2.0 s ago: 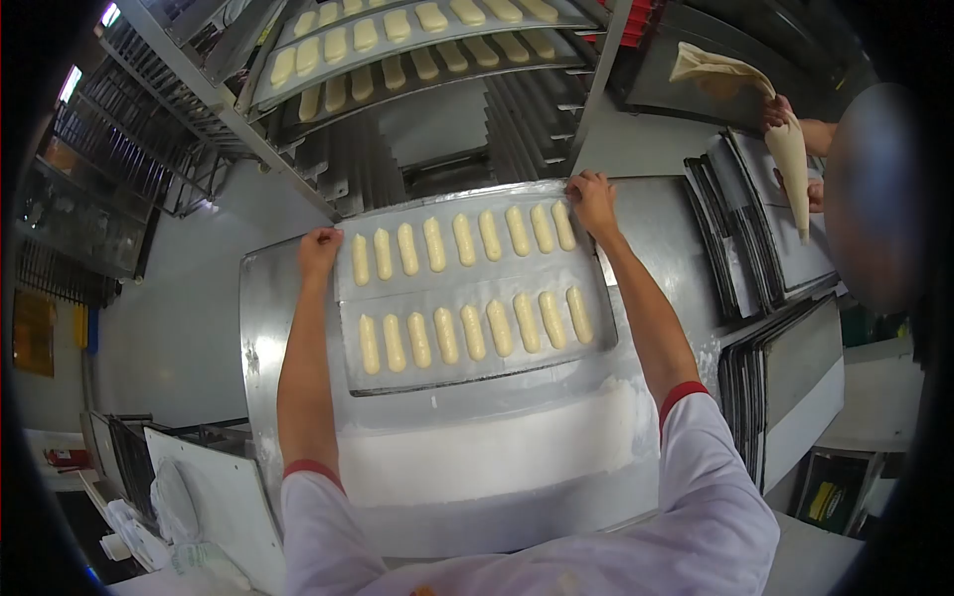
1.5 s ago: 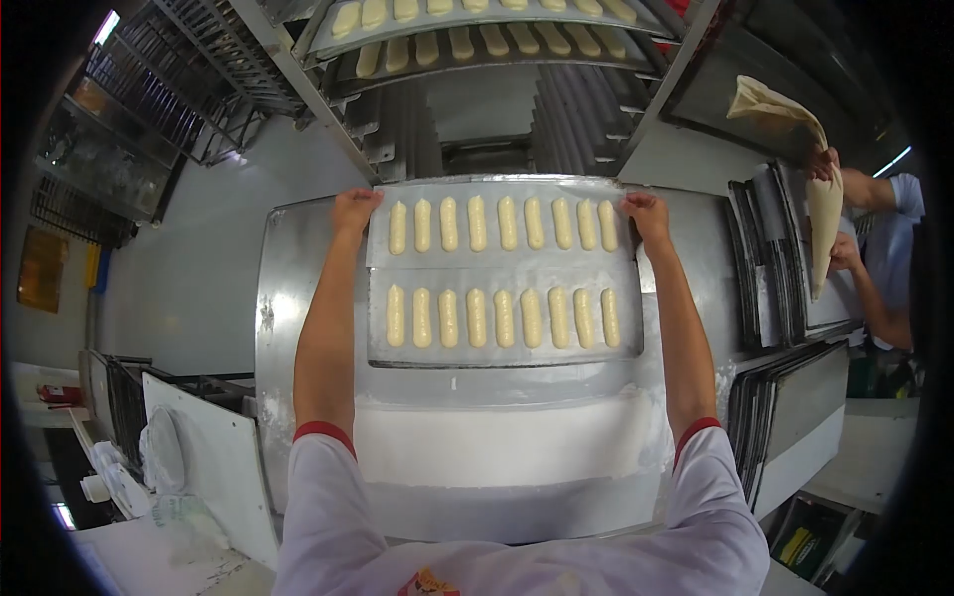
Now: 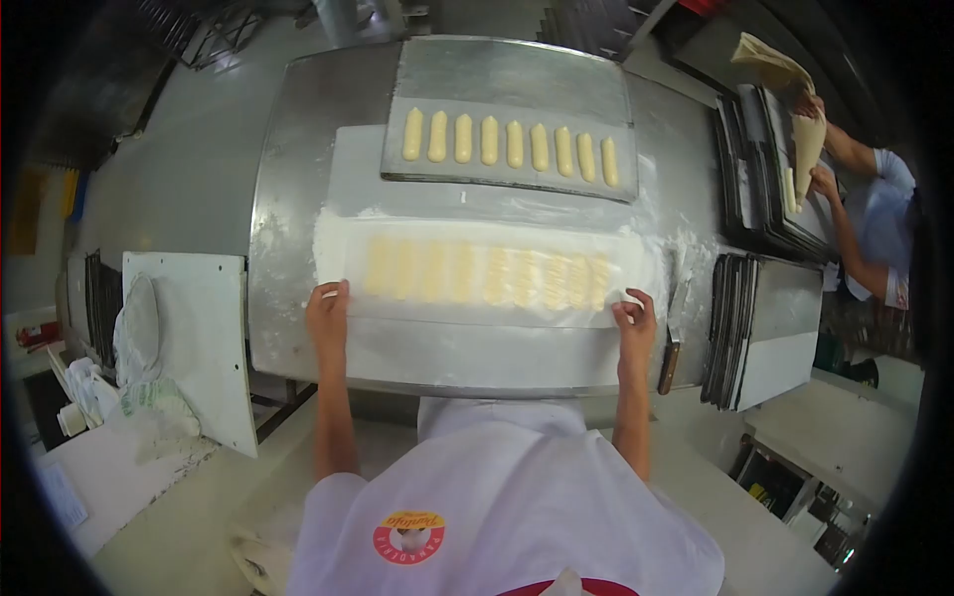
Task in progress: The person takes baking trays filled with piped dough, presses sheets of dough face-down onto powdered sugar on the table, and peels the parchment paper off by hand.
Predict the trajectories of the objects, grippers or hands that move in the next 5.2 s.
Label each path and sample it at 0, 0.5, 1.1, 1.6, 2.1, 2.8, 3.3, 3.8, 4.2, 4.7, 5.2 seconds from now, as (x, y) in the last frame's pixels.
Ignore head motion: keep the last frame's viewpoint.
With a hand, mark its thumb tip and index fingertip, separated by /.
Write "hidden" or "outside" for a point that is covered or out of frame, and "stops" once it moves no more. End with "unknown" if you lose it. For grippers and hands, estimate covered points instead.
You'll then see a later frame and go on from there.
parchment sheet with piped dough: (487, 273) (488, 274) (478, 269) (475, 270) (473, 270) (472, 265) (474, 267) (485, 236) (525, 32) (516, 66) (517, 67)
left hand: (346, 288)/(340, 287) (350, 278)/(342, 277) (338, 264)/(333, 262) (330, 265)/(324, 265) (331, 264)/(325, 265) (340, 258)/(334, 258) (341, 237)/(331, 233) (309, 188)/(298, 185) (387, 39)/(379, 37) (396, 105)/(396, 96) (401, 102)/(396, 91)
right hand: (619, 307)/(626, 295) (614, 283)/(616, 282) (618, 266)/(620, 269) (632, 273)/(634, 276) (619, 272)/(621, 273) (612, 267)/(614, 269) (611, 247)/(614, 248) (667, 226)/(669, 226) (661, 89)/(662, 88) (628, 136)/(630, 126) (630, 139)/(633, 130)

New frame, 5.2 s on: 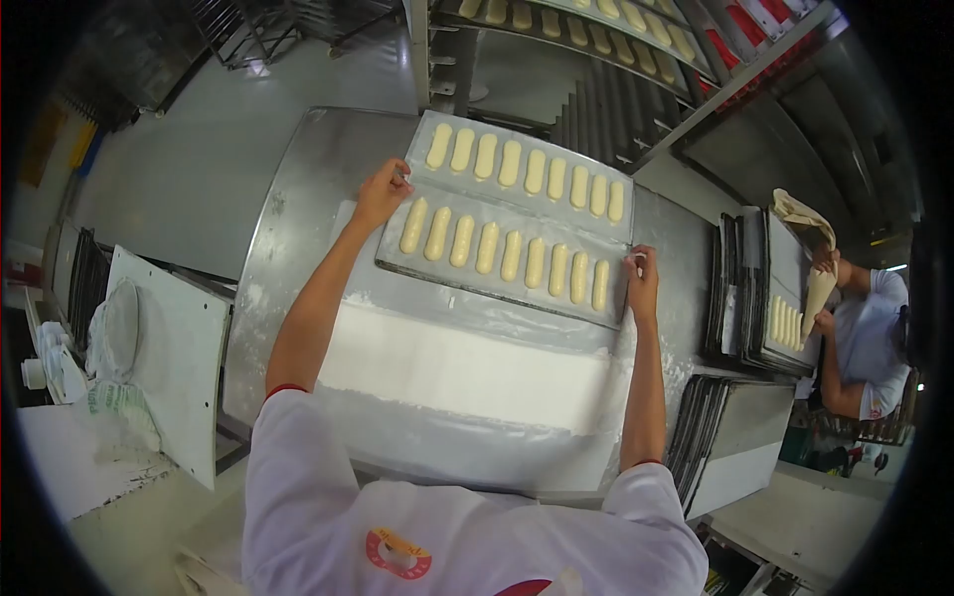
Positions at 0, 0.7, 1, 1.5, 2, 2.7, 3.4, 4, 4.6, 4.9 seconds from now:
parchment sheet with piped dough: (510, 255) (473, 333) (446, 378) stops
left hand: (410, 189)/(407, 177) (332, 284)/(312, 256) (306, 332)/(284, 307) (314, 366)/(309, 366) (323, 359)/(317, 356) (322, 347)/(317, 343) (319, 343)/(296, 329) (327, 340)/(308, 327) (330, 329)/(310, 314) (324, 325)/(305, 307)
right hand: (627, 262)/(631, 254) (650, 351)/(653, 348) (632, 401)/(635, 398) (577, 424)/(585, 414) (580, 405)/(581, 405) (585, 397)/(585, 397) (586, 399)/(587, 401) (584, 393)/(584, 395) (585, 381)/(587, 383) (593, 384)/(594, 383)

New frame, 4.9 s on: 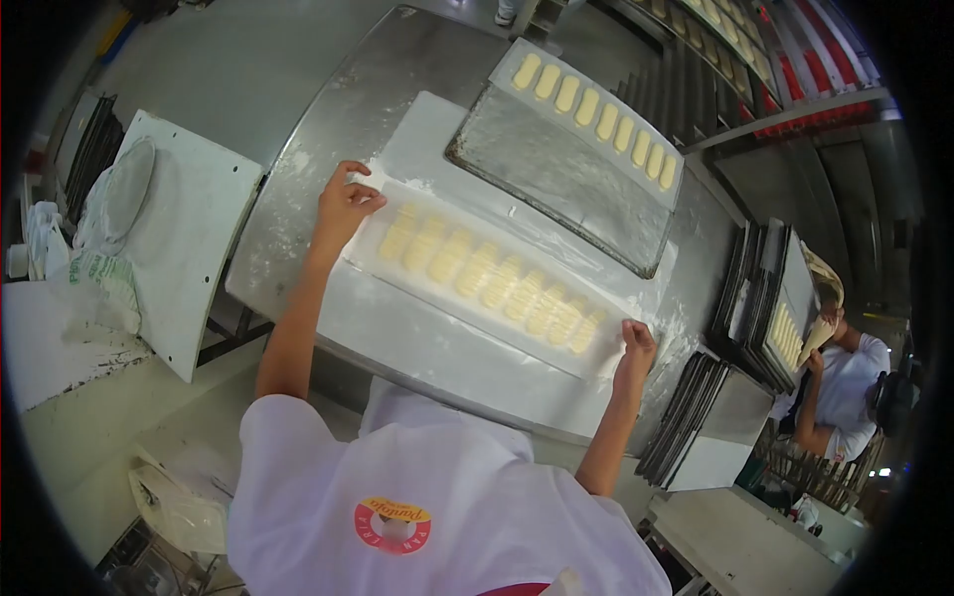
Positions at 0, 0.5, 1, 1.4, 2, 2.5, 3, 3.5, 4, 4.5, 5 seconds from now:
metal baking tray: (574, 155) (574, 155) (574, 155) (587, 141) (647, 94) (665, 45) (690, 40) stops
parchment sheet with piped dough: (604, 119) (604, 119) (604, 119) (608, 116) (664, 71) (662, 33) hidden hidden hidden hidden hidden
parchment sheet with piped dough: (493, 279) (533, 248) (562, 174) (577, 169) (633, 120) (660, 59) (688, 40) stops
left hand: (382, 200)/(366, 177) (406, 136)/(392, 100) (455, 136)/(447, 119) (464, 136)/(464, 130) (511, 66)/(513, 61) (574, 29)/(570, 24) (590, 31)/(581, 25) (636, 278)/(647, 260) (603, 401)/(613, 393) (616, 425)/(629, 416) (605, 432)/(626, 422)
right hand: (625, 325)/(625, 325) (685, 310)/(687, 311) (652, 265)/(656, 261) (667, 269)/(666, 260) (739, 237)/(734, 225) (757, 187)/(740, 174) (692, 351)/(700, 343) (650, 440)/(655, 433) (669, 420)/(677, 411) stops

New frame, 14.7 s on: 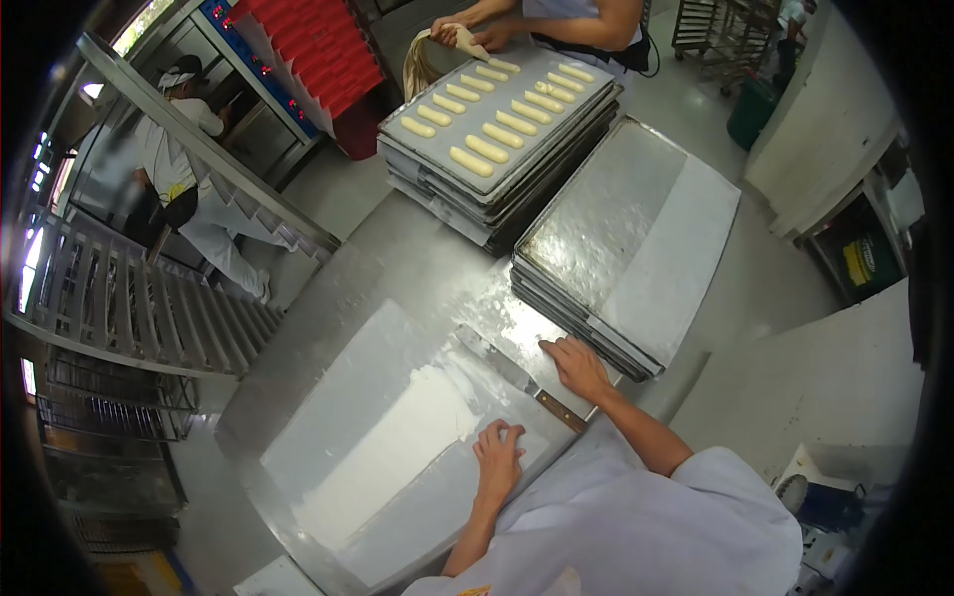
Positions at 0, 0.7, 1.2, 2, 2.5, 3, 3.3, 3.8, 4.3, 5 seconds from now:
right hand: (563, 360)/(545, 344) (562, 361)/(547, 346) (563, 361)/(548, 345) (564, 359)/(549, 345) (564, 359)/(549, 344) (564, 359)/(549, 344) (563, 360)/(547, 344) (562, 360)/(548, 345) (563, 359)/(547, 344) (619, 237)/(612, 225)

